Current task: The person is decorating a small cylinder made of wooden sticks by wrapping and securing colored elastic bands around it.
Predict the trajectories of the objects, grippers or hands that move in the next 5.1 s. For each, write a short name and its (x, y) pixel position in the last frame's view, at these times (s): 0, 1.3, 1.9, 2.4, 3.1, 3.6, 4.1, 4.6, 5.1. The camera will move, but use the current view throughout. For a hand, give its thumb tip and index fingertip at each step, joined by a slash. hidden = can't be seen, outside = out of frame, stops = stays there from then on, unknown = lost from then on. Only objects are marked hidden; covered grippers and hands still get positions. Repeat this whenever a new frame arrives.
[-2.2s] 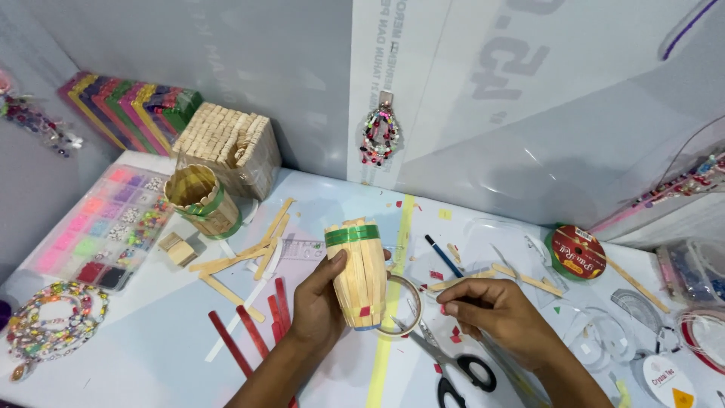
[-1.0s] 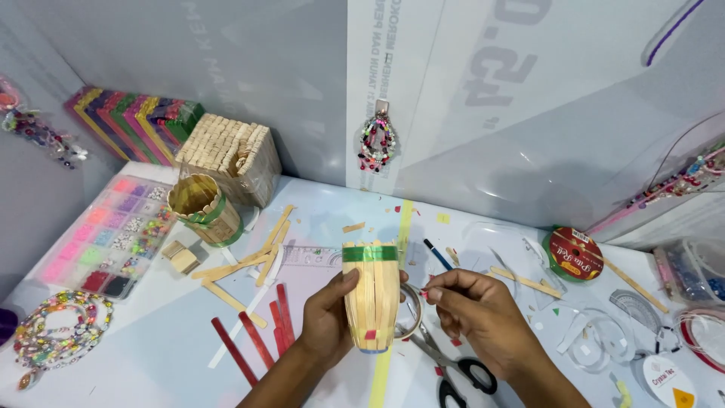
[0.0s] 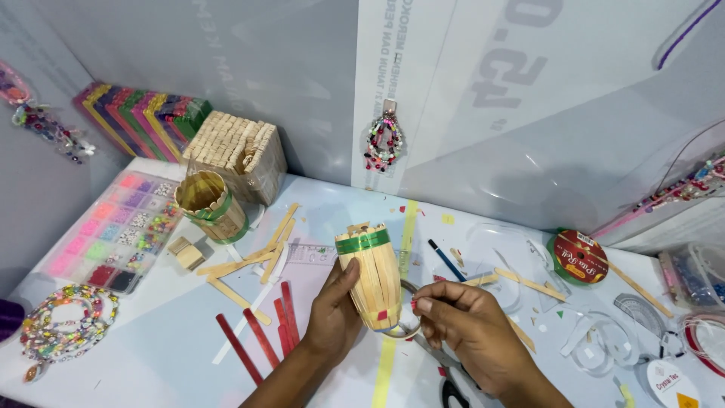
wooden stick cylinder with green band and blue base: (369, 278) (379, 293) (358, 306) (339, 309) (343, 298) stops
small red stick piece: (415, 305) (437, 277) (447, 275) (452, 297) (434, 321) (417, 325) stops
left hand: (355, 263)/(372, 239) (368, 272)/(396, 270) (370, 281)/(340, 242) (349, 289)/(319, 255) (392, 318)/(391, 308) (412, 321)/(413, 328) (402, 322)/(397, 329) (410, 325)/(407, 328) (399, 320)/(402, 313)
right hand: (419, 303)/(411, 302) (445, 279)/(439, 279) (457, 278)/(450, 273) (458, 309)/(461, 297) (443, 332)/(441, 322) (427, 345)/(421, 327) (418, 331)/(416, 318) (419, 327)/(415, 336) (416, 328)/(418, 336)

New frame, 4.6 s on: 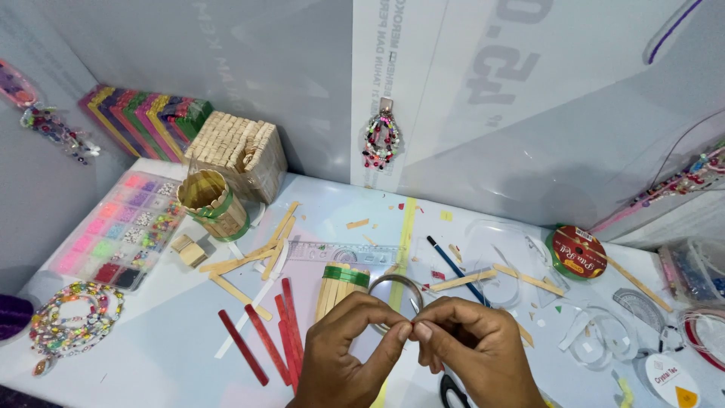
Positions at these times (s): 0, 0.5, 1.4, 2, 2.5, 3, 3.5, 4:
wooden stick cylinder with green band and blue base: (340, 297) (340, 297) (334, 313) (342, 297) (377, 303) stops
small red stick piece: (411, 330) (410, 327) (421, 307) (405, 332) (393, 346) stops
left hand: (406, 323)/(404, 326) (395, 318)/(398, 312) (357, 321)/(333, 278) (365, 282)/(350, 264) (406, 294)/(380, 271) stops
right hand: (416, 325)/(412, 334) (414, 327)/(416, 334) (425, 311)/(421, 315) (407, 336)/(407, 339) (398, 345)/(400, 353) stops

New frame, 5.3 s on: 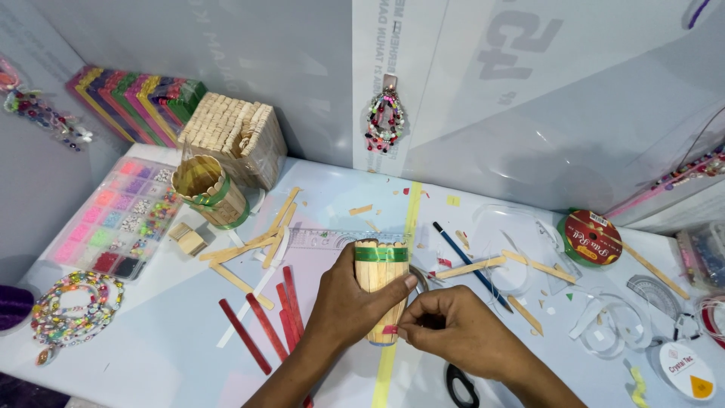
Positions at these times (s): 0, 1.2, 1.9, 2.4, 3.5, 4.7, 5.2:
wooden stick cylinder with green band and blue base: (383, 292) (381, 287) (378, 286) (374, 286) stops
small red stick piece: (395, 330) (395, 326) (395, 324) (390, 320) stops
left hand: (412, 278)/(387, 256) (414, 278)/(382, 256) (410, 273)/(379, 253) (398, 265)/(385, 248) stops
right hand: (399, 329)/(401, 338) (401, 325)/(401, 335) (399, 323)/(395, 330) (394, 327)/(395, 316) stops

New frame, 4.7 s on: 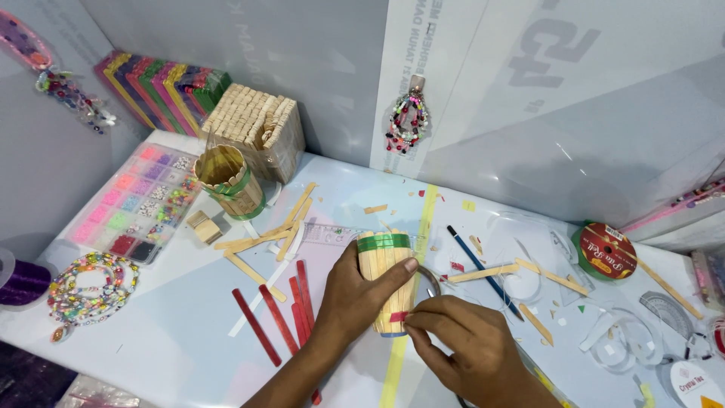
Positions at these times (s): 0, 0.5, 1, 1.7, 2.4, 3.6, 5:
wooden stick cylinder with green band and blue base: (387, 283) (387, 283) (377, 270) stops
left hand: (413, 260)/(395, 248) (415, 263)/(393, 249) (398, 256)/(373, 237) (401, 259)/(372, 235) (397, 256)/(372, 238) (407, 263)/(380, 241) (410, 262)/(376, 236)

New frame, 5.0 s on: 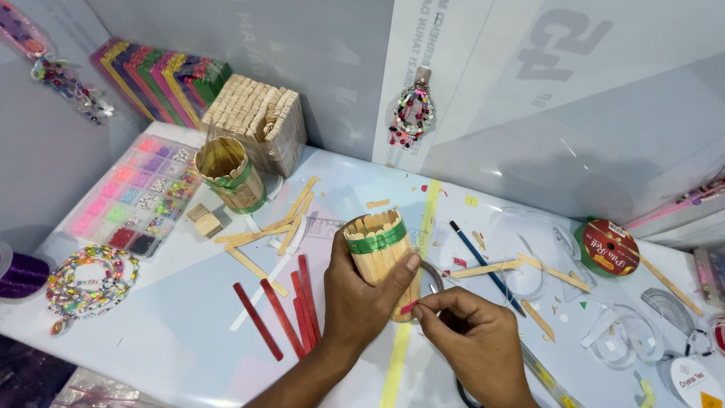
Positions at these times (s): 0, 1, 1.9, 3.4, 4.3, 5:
left hand: (414, 258)/(379, 231) (406, 256)/(388, 240) (406, 255)/(393, 236) (398, 268)/(355, 228) (395, 269)/(350, 228) (390, 262)/(362, 221)
right hand: (418, 311)/(416, 309) (417, 317)/(416, 302) (426, 311)/(424, 297) (413, 307)/(420, 297) (411, 310)/(417, 301) (414, 306)/(406, 272)

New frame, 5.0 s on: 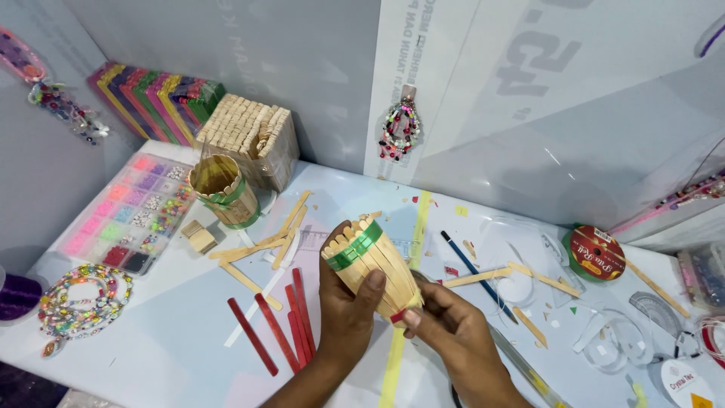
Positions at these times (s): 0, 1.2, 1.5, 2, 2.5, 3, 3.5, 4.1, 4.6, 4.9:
wooden stick cylinder with green band and blue base: (373, 272) (386, 283) (376, 271) (358, 264) (353, 276) (362, 277) (355, 264) (360, 263) (372, 267) (376, 270)
small red stick piece: (402, 314) (397, 322) (380, 312) (352, 303) hidden hidden hidden (358, 306) (377, 305) (394, 306)
left hand: (380, 272)/(353, 232) (382, 267)/(370, 227) (374, 261)/(380, 239) (338, 246)/(373, 232) (324, 269)/(373, 243) (335, 270)/(380, 252) (329, 256)/(368, 236) (339, 254)/(369, 233) (363, 255)/(371, 229) (379, 258)/(377, 238)
right hand: (405, 315)/(398, 282) (438, 283)/(393, 285) (445, 282)/(429, 278) (439, 345)/(444, 336) (474, 319)/(470, 320) (422, 353)/(408, 332) (488, 333)/(478, 329) (475, 340)/(465, 334) (467, 334)/(466, 336) (450, 308)/(446, 302)

